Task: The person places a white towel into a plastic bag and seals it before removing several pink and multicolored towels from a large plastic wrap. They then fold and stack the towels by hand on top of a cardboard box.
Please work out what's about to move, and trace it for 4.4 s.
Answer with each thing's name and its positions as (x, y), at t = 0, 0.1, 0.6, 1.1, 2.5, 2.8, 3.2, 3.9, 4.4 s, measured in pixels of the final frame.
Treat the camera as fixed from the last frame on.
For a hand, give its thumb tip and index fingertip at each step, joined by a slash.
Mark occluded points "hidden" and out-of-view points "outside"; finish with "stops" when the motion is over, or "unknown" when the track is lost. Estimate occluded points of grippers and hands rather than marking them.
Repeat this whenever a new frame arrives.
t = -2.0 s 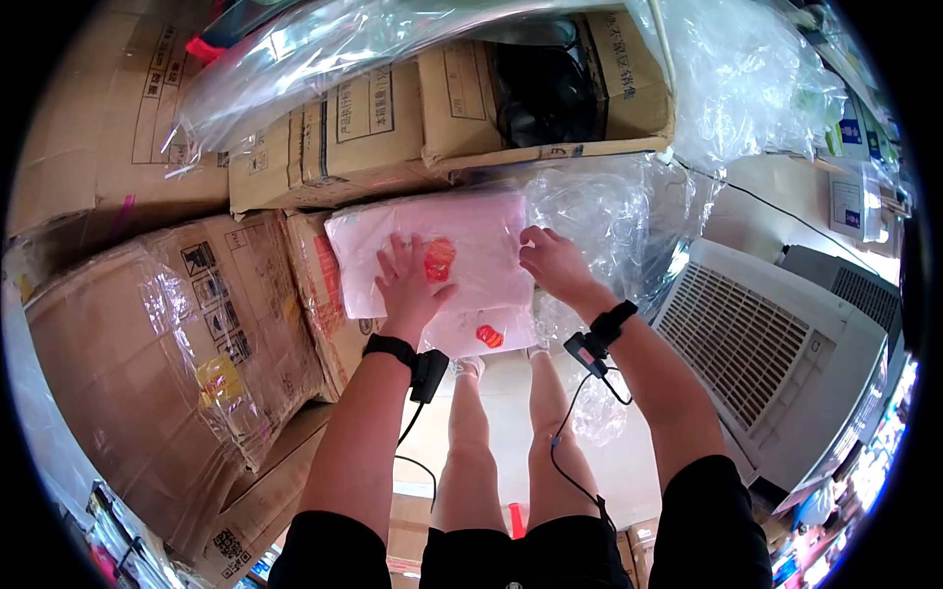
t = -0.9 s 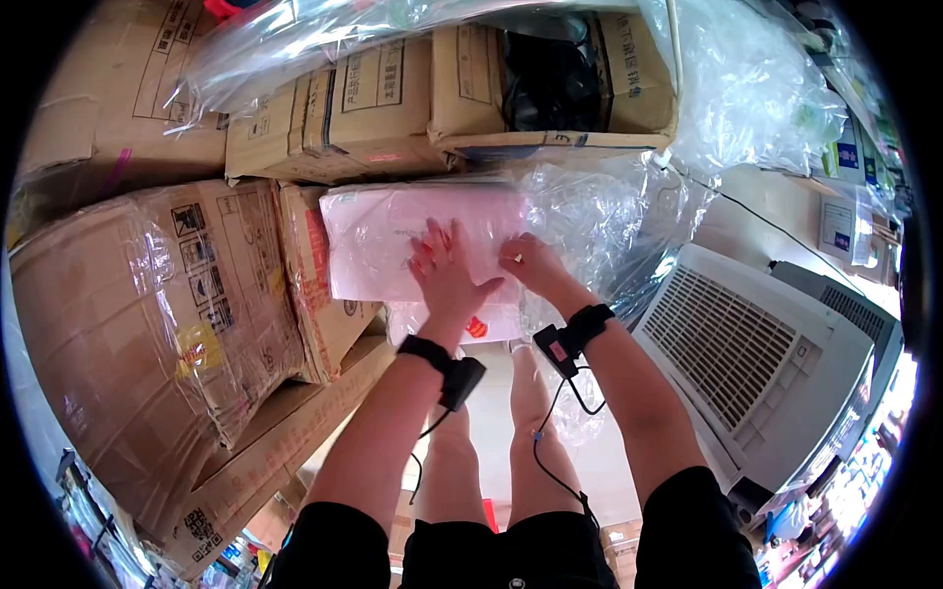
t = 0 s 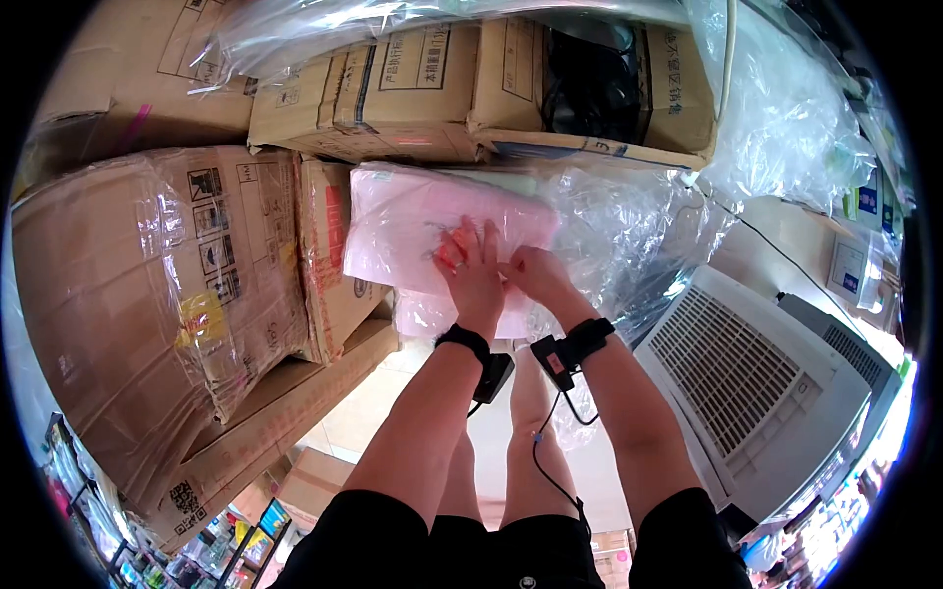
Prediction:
stack of pink and pastel towels: (446, 230) (445, 229) (434, 226) (437, 231) (428, 234) (440, 230) (450, 237) (431, 233) (412, 231)
clear plastic towel bag: (446, 230) (445, 229) (434, 226) (437, 231) (428, 234) (440, 230) (450, 237) (431, 233) (412, 231)
left hand: (504, 275)/(485, 219) (505, 276)/(484, 218) (502, 279)/(460, 223) (500, 287)/(457, 231) (475, 282)/(438, 233) (486, 285)/(442, 226) (525, 298)/(497, 247) (434, 279)/(421, 219) (391, 273)/(378, 213)
right hand: (501, 268)/(517, 267) (502, 261)/(511, 268) (504, 284)/(502, 281) (498, 263)/(515, 267) (467, 281)/(481, 293) (601, 295)/(595, 300) (608, 299)/(609, 293) (715, 287)/(725, 267) (714, 307)/(716, 284)

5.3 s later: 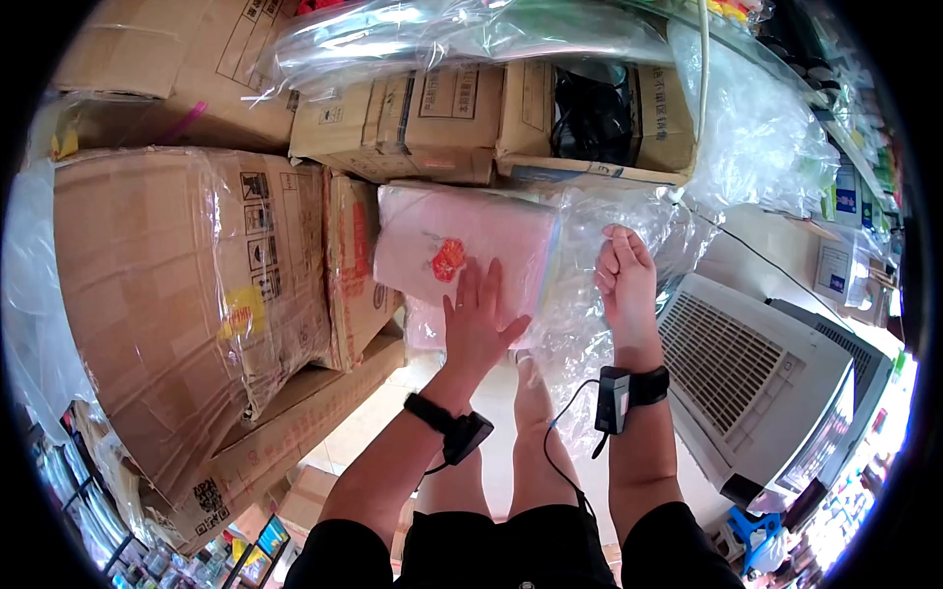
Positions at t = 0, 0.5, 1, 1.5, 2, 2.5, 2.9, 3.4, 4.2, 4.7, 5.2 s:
stack of pink and pastel towels: (464, 247) (485, 251) (486, 253) (474, 250) (476, 249) (484, 248) (487, 250) (492, 252) (481, 257) (486, 265) (487, 273)
clear plastic towel bag: (464, 247) (485, 251) (486, 253) (474, 250) (476, 249) (484, 248) (487, 250) (492, 252) (464, 255) (460, 271) (434, 282)
left hand: (524, 314)/(493, 259) (534, 311)/(519, 272) (522, 305)/(519, 276) (404, 245)/(401, 231) (407, 244)/(404, 242) (431, 275)/(420, 252) (430, 288)/(423, 259) (448, 286)/(446, 273) (413, 251)/(404, 247) (413, 294)/(403, 291) (408, 293)/(410, 271)
right hand: (617, 230)/(603, 238) (610, 268)/(608, 265) (629, 260)/(636, 252) (551, 233)/(550, 220) (428, 252)/(424, 233) (424, 235)/(424, 237) (416, 255)/(424, 255) (406, 255)/(415, 250) (492, 268)/(496, 261) (487, 262)/(490, 260) (438, 273)/(458, 277)

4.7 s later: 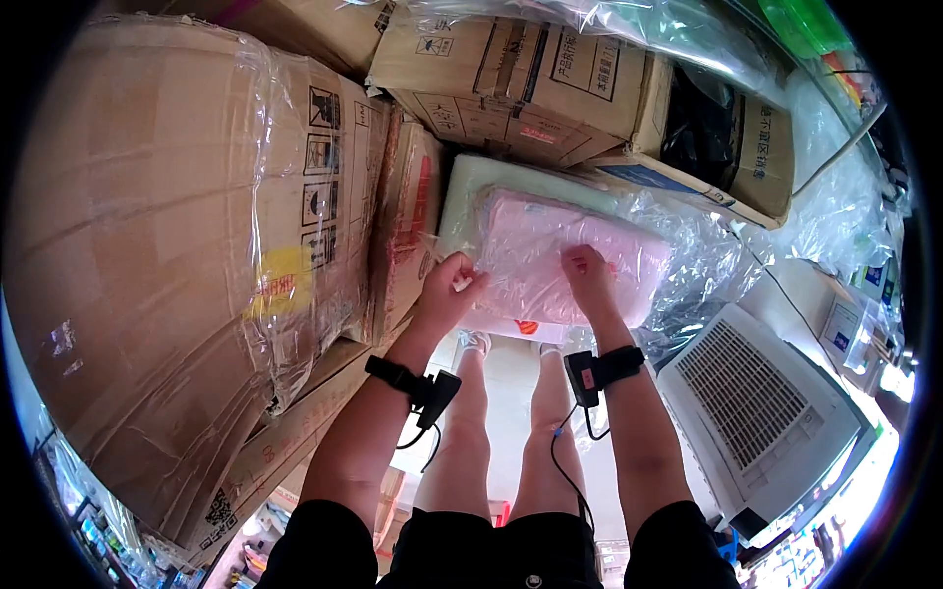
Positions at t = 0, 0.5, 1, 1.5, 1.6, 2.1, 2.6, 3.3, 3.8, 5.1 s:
stack of pink and pastel towels: (569, 261) (572, 270) (567, 272) (563, 270) (565, 271) (542, 266) (552, 272) (563, 257) (534, 245) (550, 266)
clear plastic towel bag: (539, 261) (511, 269) (550, 271) (496, 282) (493, 279) (494, 256) (503, 276) (530, 240) (457, 253) (525, 268)
left hand: (484, 278)/(474, 273) (480, 276)/(485, 251) (467, 281)/(464, 242) (465, 264)/(452, 266) (465, 262)/(450, 263) (454, 289)/(447, 278) (477, 333)/(480, 320) (440, 310)/(439, 279) (424, 301)/(424, 285) (461, 254)/(466, 232)
right hand: (566, 255)/(567, 253) (518, 259)/(535, 266) (470, 248)/(491, 252) (480, 233)/(492, 238) (483, 217)/(495, 226) (497, 182)/(504, 197) (488, 176)/(493, 189) (426, 267)/(468, 267) (457, 246)/(463, 273) (493, 315)/(485, 324)

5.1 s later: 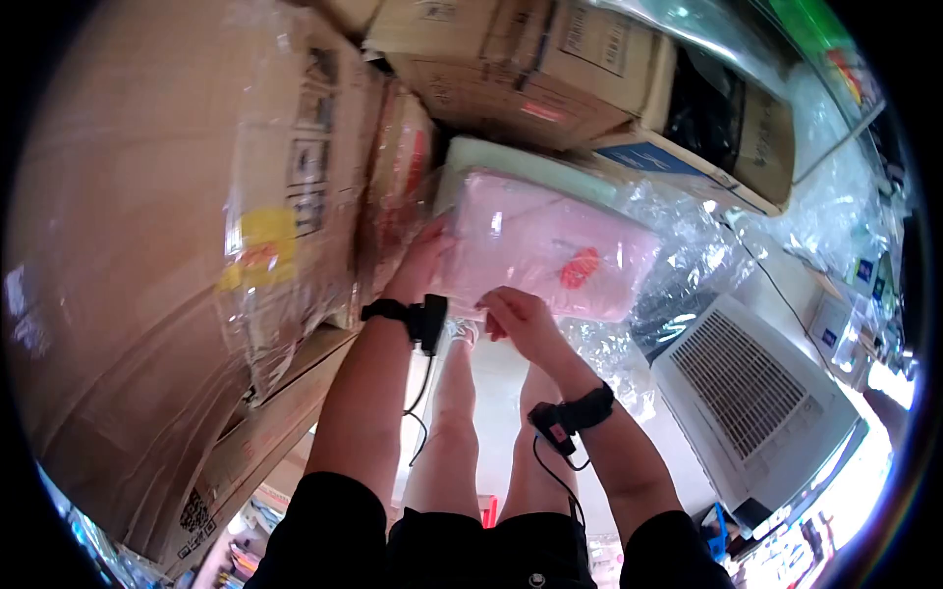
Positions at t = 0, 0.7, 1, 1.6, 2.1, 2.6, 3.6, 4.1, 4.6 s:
stack of pink and pastel towels: (548, 247) (550, 264) (561, 267) (529, 264) (534, 265) (534, 250) (590, 234) stops
clear plastic towel bag: (523, 247) (521, 259) (539, 260) (511, 257) (519, 258) (512, 243) (581, 235) (644, 275) (646, 300)
left hand: (454, 233)/(460, 211) (397, 205)/(434, 211) (391, 202)/(405, 213) (387, 182)/(393, 196) (405, 190)/(405, 206) (372, 178)/(378, 187) (666, 265)/(658, 260) (662, 221)/(648, 220) (680, 275)/(688, 264)
right hand: (490, 296)/(481, 307) (686, 286)/(691, 296) (713, 274)/(706, 281) (684, 309)/(696, 296) (698, 271)/(672, 272) (697, 283)/(693, 272) (676, 294)/(695, 268) (673, 312)/(672, 307) (659, 313)/(662, 304)

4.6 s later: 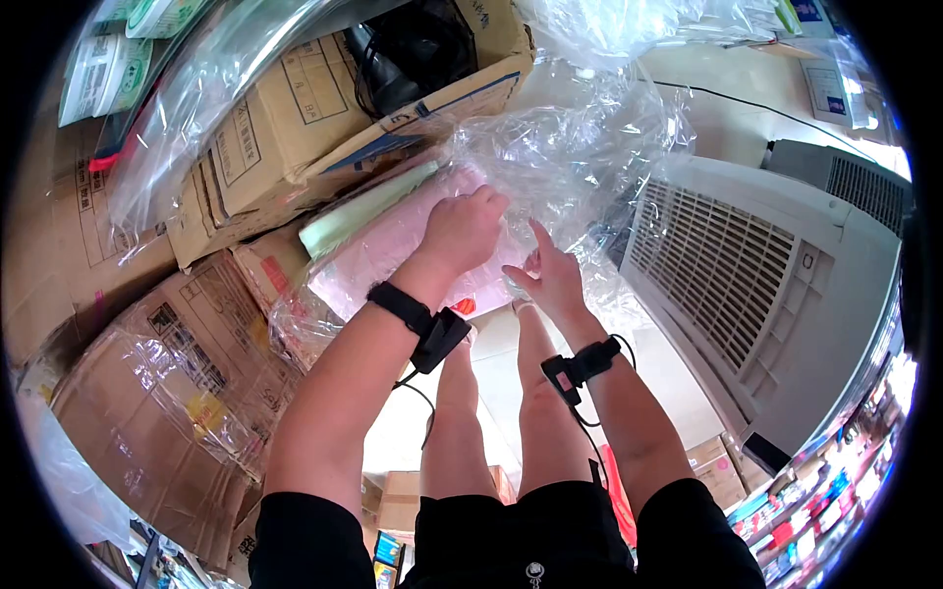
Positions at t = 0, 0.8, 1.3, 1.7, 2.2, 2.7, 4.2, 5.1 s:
stack of pink and pastel towels: (401, 250) (452, 276) (422, 294) (353, 277) (379, 268) (375, 256) (370, 268) (380, 254)
clear plastic towel bag: (479, 265) (451, 278) (409, 301) (334, 299) (346, 321) (329, 332) (334, 319) (290, 261)
left hand: (495, 217)/(498, 198) (383, 214)/(364, 196) (338, 267)/(348, 287) (229, 282)/(233, 300) (272, 239)/(281, 235) (377, 294)/(374, 309) (318, 291)/(330, 297) (381, 400)/(392, 419)
right hand: (520, 259)/(522, 246) (545, 263)/(543, 260) (511, 257)/(495, 261) (437, 134)/(433, 127) (403, 299)/(426, 288) (379, 262)/(392, 257) (381, 280)/(379, 264) (385, 262)/(381, 232)

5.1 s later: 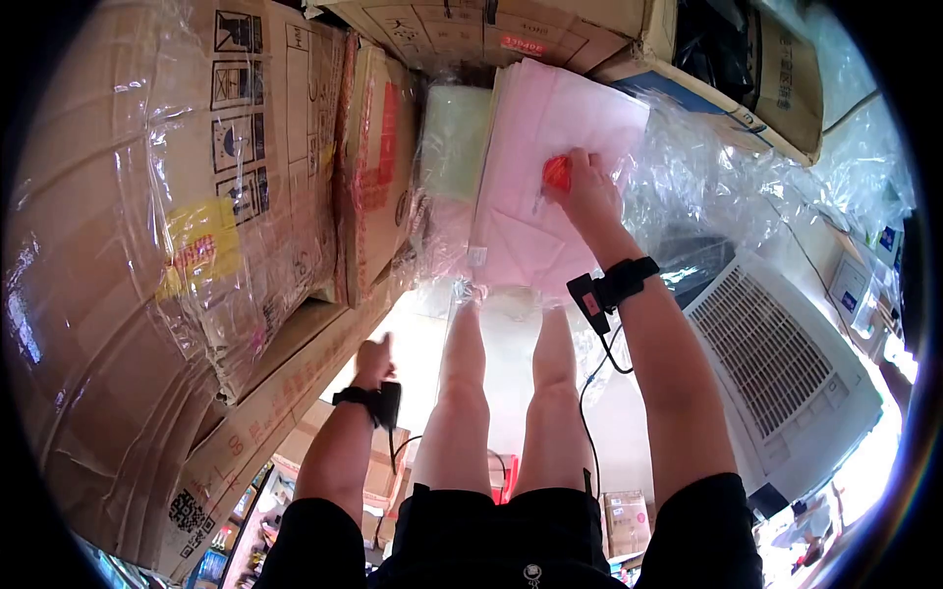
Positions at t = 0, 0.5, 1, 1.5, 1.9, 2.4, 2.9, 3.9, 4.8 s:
stack of pink and pastel towels: (553, 177) (562, 177) (545, 182) (539, 180) (536, 213) (564, 303) (602, 549) outside outside
left hand: (390, 327)/(391, 353) (549, 176)/(539, 169) (530, 165)/(503, 139) (520, 148)/(511, 140) (504, 157)/(504, 159) (538, 282)/(539, 218) outside outside outside
right hand: (551, 187)/(570, 157) (594, 186)/(598, 174) (603, 212)/(583, 217) (596, 204)/(566, 214) (605, 231)/(564, 230) (571, 297)/(544, 291) (592, 393)/(562, 370) outside unknown

